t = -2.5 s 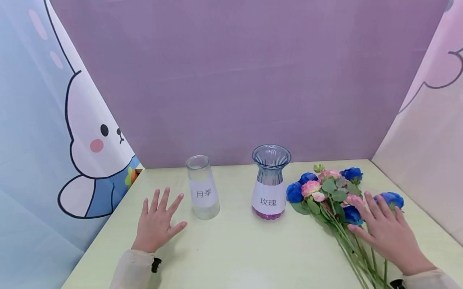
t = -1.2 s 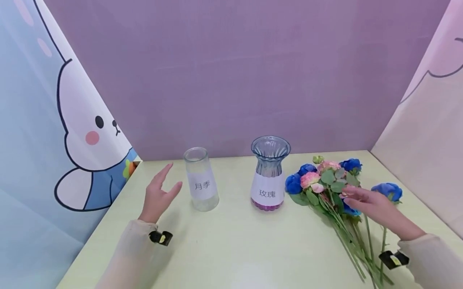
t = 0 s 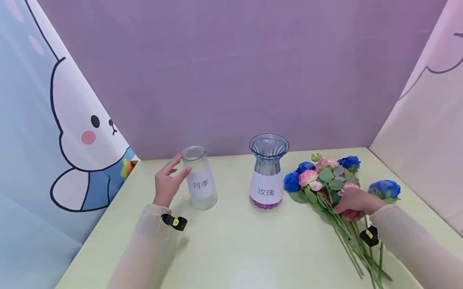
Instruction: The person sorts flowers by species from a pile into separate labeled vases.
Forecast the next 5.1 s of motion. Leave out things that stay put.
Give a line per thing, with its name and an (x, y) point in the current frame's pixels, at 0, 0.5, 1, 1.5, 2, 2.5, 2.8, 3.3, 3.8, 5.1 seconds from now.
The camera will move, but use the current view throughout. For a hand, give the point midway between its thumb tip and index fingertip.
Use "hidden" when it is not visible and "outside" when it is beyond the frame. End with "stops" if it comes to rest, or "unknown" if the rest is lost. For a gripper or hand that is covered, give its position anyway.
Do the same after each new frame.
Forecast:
pink flower stem with green bud: (324, 192) (324, 192) (323, 192) (322, 190) (320, 189) (322, 184) (326, 180) (336, 171) (341, 172) (305, 184)
right hand: (336, 213) (339, 217) (336, 218) (330, 214) (329, 214) (331, 211) (338, 201) (331, 193) (322, 182) (275, 178)

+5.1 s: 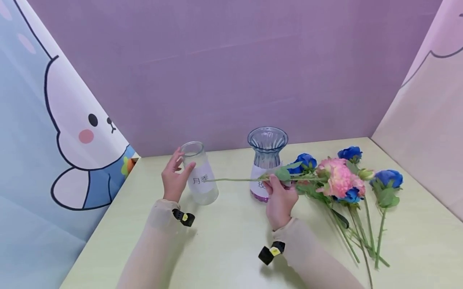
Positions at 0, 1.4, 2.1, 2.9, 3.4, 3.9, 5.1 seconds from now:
pink flower stem with green bud: (305, 177) (298, 149) (281, 126) (252, 94) (229, 92) (215, 106) (183, 132)
right hand: (275, 172) (261, 144) (248, 130) (226, 114) (210, 116) (201, 131) (192, 146)

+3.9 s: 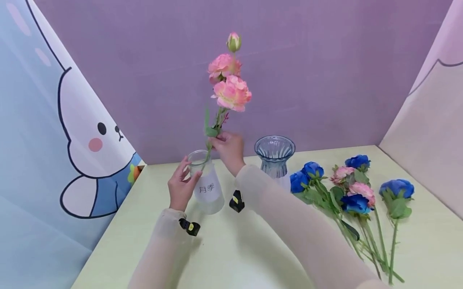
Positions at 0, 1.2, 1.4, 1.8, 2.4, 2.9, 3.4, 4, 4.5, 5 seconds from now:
pink flower stem with green bud: (221, 114) (190, 140) stops
right hand: (207, 139) (198, 154) (201, 152) (211, 164) (258, 208) (324, 220) unknown

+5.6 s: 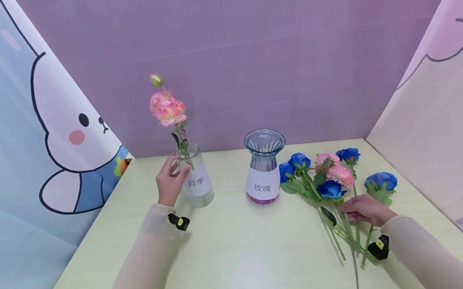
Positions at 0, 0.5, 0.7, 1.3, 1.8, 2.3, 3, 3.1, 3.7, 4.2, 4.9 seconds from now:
pink flower stem with pink bud: (341, 186) (347, 177) (350, 176) (365, 170) (338, 173) (342, 174) (322, 183) (319, 185) (287, 192) (265, 184) (260, 161)
right hand: (339, 212) (336, 195) (338, 188) (350, 179) (332, 172) (320, 179) (291, 186) (285, 186) (253, 186) (232, 182) (228, 154)

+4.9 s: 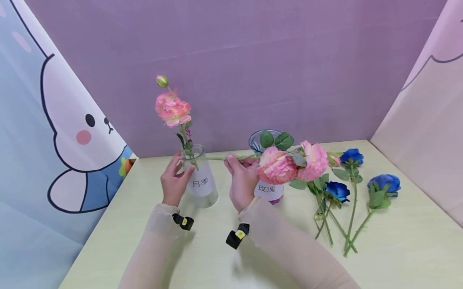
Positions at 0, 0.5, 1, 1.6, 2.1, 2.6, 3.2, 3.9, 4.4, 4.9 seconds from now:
pink flower stem with pink bud: (264, 161) (249, 136) (223, 112) (212, 113) (204, 118) (201, 131) (200, 136) stops
left hand: (188, 162) (188, 162) (188, 162) (188, 162) (188, 162) (188, 162) (187, 161) (213, 172) (232, 170) (243, 161)
right hand: (233, 154) (219, 141) (206, 134) (202, 138) (195, 143) (195, 153) (204, 160) (229, 186) (252, 199) (301, 193)

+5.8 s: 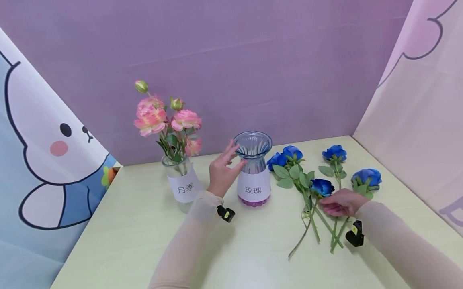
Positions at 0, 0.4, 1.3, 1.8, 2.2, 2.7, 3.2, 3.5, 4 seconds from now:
blue rose with dark stem: (313, 208) (313, 207) (317, 190) (324, 175) (321, 173) (324, 189) (326, 178) (327, 177) (343, 185)
right hand: (319, 205) (312, 203) (318, 181) (323, 166) (325, 163) (326, 179) (330, 167) (328, 168) (340, 176)

